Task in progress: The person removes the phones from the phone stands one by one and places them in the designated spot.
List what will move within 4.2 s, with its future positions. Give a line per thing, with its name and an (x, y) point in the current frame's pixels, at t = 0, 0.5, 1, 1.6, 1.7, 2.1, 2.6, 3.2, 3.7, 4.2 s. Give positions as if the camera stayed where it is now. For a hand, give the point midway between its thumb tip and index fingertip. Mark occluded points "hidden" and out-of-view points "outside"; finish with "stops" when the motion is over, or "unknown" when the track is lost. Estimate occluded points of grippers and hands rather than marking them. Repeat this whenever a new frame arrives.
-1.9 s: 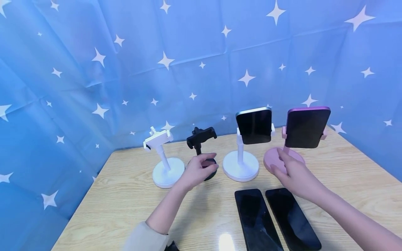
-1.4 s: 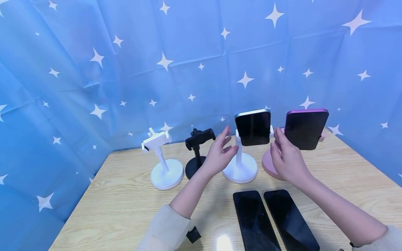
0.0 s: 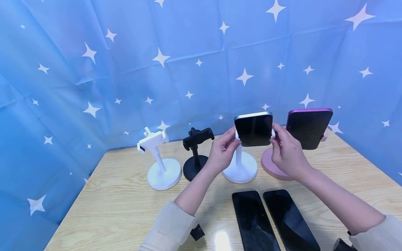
white phone stand: (239, 156) (240, 157) (236, 164) (219, 184) (215, 189) (207, 200) (205, 205) (203, 206) (200, 210) (197, 210)
light blue-edged phone: (254, 130) (255, 132) (253, 137) (237, 155) (234, 160) (222, 173) (219, 181) (214, 181) (212, 177) (206, 177)
left hand: (245, 133) (245, 135) (241, 140) (224, 159) (220, 164) (211, 176) (207, 183) (207, 183) (219, 185) (213, 187)
right hand: (277, 133) (279, 135) (276, 138) (262, 160) (258, 164) (247, 176) (244, 182) (239, 180) (192, 185) (198, 170)

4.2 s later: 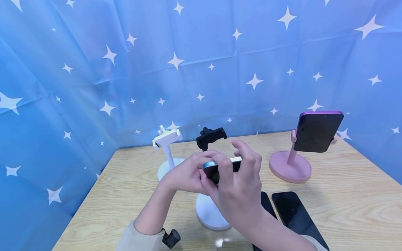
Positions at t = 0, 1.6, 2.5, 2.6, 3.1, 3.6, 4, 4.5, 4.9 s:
white phone stand: (210, 205) (211, 206) (213, 200) (217, 198) (219, 192) (230, 180) (240, 170) (246, 159) (244, 160)
light blue-edged phone: (222, 172) (226, 174) (239, 186) (245, 188) (288, 197) (325, 219) (335, 223) stops
left hand: (226, 182) (224, 190) (232, 176) (232, 175) (233, 168) (247, 156) (260, 144) (272, 135) (273, 137)
right hand: (218, 162) (218, 170) (229, 171) (235, 169) (270, 168) (299, 185) (310, 191) (314, 198) (313, 198)

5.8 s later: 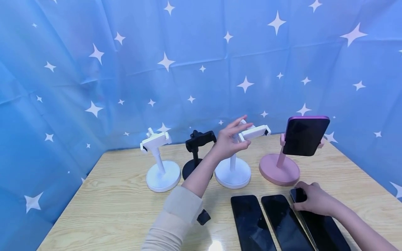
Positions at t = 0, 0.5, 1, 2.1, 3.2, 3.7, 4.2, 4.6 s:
white phone stand: (233, 160) (232, 159) (230, 158) (229, 158) (231, 152) stops
light blue-edged phone: (320, 222) (317, 221) (314, 220) (311, 220) (321, 223) stops
left hand: (256, 133) (252, 132) (250, 132) (248, 131) (253, 160) (288, 139) stops
right hand: (297, 196) (296, 196) (296, 197) (297, 197) (307, 188) (321, 142) (321, 148) (318, 147)

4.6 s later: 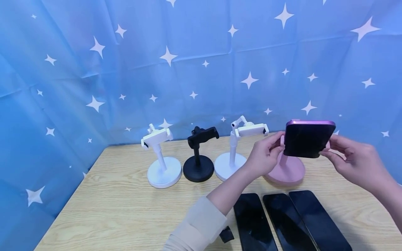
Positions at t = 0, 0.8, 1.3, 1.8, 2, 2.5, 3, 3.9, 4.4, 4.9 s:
pink phone stand: (283, 160) (257, 185) (229, 191) (216, 199) (214, 201) (213, 207) (211, 208) (211, 211) (203, 219) (199, 219)
purple-edged phone: (308, 139) (279, 157) (246, 161) (227, 173) (226, 174) (224, 184) (221, 189) (219, 187) (219, 186) (216, 183)
left hand: (291, 139) (261, 162) (230, 169) (216, 179) (214, 181) (213, 191) (211, 195) (220, 182) stops
right hand: (325, 147) (300, 166) (263, 164) (245, 175) (244, 176) (243, 186) (242, 191) (217, 205) (203, 183) (206, 177)

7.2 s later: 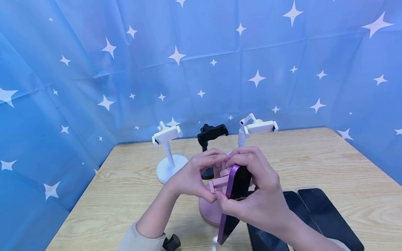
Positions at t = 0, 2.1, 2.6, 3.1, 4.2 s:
pink phone stand: (215, 203) (282, 169) (285, 164) (285, 165) (286, 161)
purple-edged phone: hidden (372, 226) (376, 228) (374, 226) (361, 220)
left hand: (232, 178) (318, 141) (328, 140) (324, 144) (317, 129)

